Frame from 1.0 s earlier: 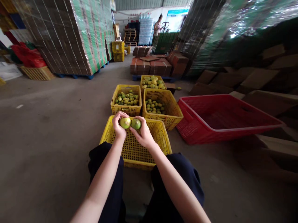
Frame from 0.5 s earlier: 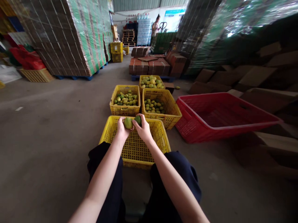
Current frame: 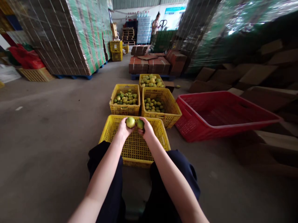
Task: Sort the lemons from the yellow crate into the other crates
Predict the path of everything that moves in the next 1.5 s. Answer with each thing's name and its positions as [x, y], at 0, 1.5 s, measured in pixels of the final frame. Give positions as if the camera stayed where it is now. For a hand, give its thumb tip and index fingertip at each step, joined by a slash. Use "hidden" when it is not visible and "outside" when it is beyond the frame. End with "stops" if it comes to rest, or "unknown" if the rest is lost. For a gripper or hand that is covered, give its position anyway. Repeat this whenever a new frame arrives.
left hand: [128, 117]/[129, 116] [132, 114]/[136, 116]

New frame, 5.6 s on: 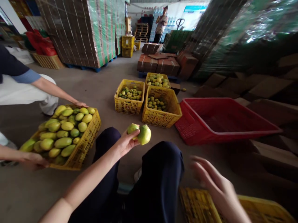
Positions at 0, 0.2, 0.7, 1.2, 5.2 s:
small yellow-green lemon: [133, 129] [129, 130] [116, 124] [125, 113] hidden
small green lemon: [144, 134] [143, 134] [130, 127] [153, 121] hidden
yellow crate of large lemons: [64, 136] [64, 136] [64, 136] [64, 136] [121, 118]
left hand: [141, 130]/[138, 126] [138, 131]/[134, 127] [121, 122]/[119, 121] [124, 108]/[128, 111] [101, 106]/[101, 109]
right hand: [194, 166]/[189, 160] [135, 136]/[139, 138] [127, 124]/[128, 128] [157, 117]/[151, 116] [144, 127]/[143, 128]

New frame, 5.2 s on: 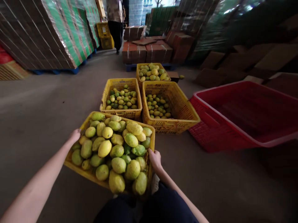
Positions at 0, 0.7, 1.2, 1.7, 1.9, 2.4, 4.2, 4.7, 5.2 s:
yellow crate of large lemons: [112, 154] [113, 154] [117, 159] [142, 160] [143, 162] [149, 167] [142, 164] stops
bright yellow lemon: [105, 149] [105, 149] [105, 149] [105, 149] [105, 149] [105, 149] [105, 149] [105, 149] [141, 157]
right hand: [149, 150]/[148, 154] [150, 149]/[149, 154] [155, 154]/[156, 158] [176, 144]/[179, 147] [178, 146]/[180, 150] [201, 139]/[194, 137] [171, 138]/[169, 138] [140, 161]/[142, 152] [134, 159]/[141, 157]

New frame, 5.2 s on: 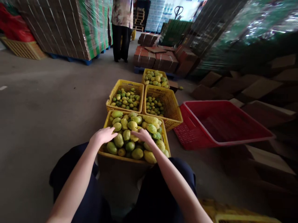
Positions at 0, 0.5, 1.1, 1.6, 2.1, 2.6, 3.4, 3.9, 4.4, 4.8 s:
bright yellow lemon: [135, 136] [186, 137] [196, 139] [185, 129] [160, 126] [147, 124] [142, 129] [142, 129] [143, 129] [145, 131]
large yellow-green lemon: [151, 128] [151, 128] [151, 128] [154, 128] [131, 114] [127, 123] [129, 128] [128, 127] [127, 125] [126, 125]
left hand: [116, 133]/[114, 129] [138, 139]/[137, 137] [154, 125]/[148, 120] [155, 128]/[152, 125] [126, 110]/[133, 110] [121, 111]/[130, 115] [125, 116]/[133, 124] unknown
right hand: [131, 132]/[136, 133] [192, 129]/[184, 127] [206, 132]/[198, 130] [195, 126]/[187, 123] [166, 124]/[161, 125] [149, 125]/[149, 121] [134, 135]/[147, 124] [141, 121]/[141, 123] [146, 120]/[144, 122] [151, 121]/[147, 123]

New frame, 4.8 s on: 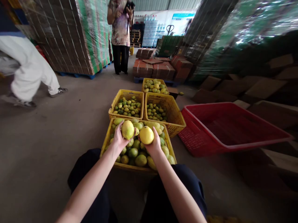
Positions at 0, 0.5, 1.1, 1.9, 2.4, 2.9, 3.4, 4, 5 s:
bright yellow lemon: [147, 135] [146, 133] [145, 132] [143, 130] [145, 133] [144, 132] [145, 131] [147, 130] [124, 125]
large yellow-green lemon: [128, 129] [127, 129] [127, 130] [126, 128] [128, 130] [124, 130] [129, 130] [128, 130] [132, 137]
left hand: [124, 122]/[128, 121] [122, 120]/[126, 118] [123, 124]/[126, 122] [122, 123]/[126, 121] [125, 125]/[129, 120] [120, 124]/[123, 121] [125, 123]/[126, 121] [124, 123]/[130, 120] [118, 115]/[126, 118]
right hand: [151, 125]/[147, 128] [151, 125]/[148, 127] [148, 127]/[143, 127] [148, 121]/[142, 124] [149, 124]/[144, 127] [148, 123]/[145, 126] [149, 122]/[145, 125] [153, 121]/[148, 123] [128, 143]/[133, 129]

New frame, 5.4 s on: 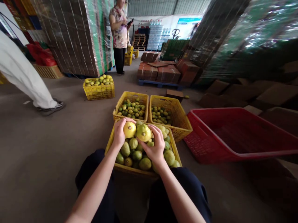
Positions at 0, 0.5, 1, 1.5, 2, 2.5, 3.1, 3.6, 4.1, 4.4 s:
large yellow-green lemon: [143, 133] [144, 132] [143, 130] [143, 131] [149, 132] [151, 133] [147, 133] [151, 135] [150, 136] [150, 137]
left hand: [125, 118]/[132, 125] [122, 122]/[134, 125] [121, 117]/[128, 119] [126, 119]/[129, 119] [128, 119]/[131, 119] [129, 119]/[133, 118] [128, 119]/[133, 120] [127, 122]/[131, 120] [128, 125]/[132, 122] [129, 121]/[133, 122]
right hand: [140, 138]/[147, 126] [140, 138]/[146, 125] [141, 132]/[144, 125] [145, 128]/[145, 125] [153, 125]/[152, 126] [155, 126]/[152, 127] [152, 125]/[148, 126] [156, 126]/[152, 128] [154, 126]/[151, 129] [153, 127]/[151, 130]

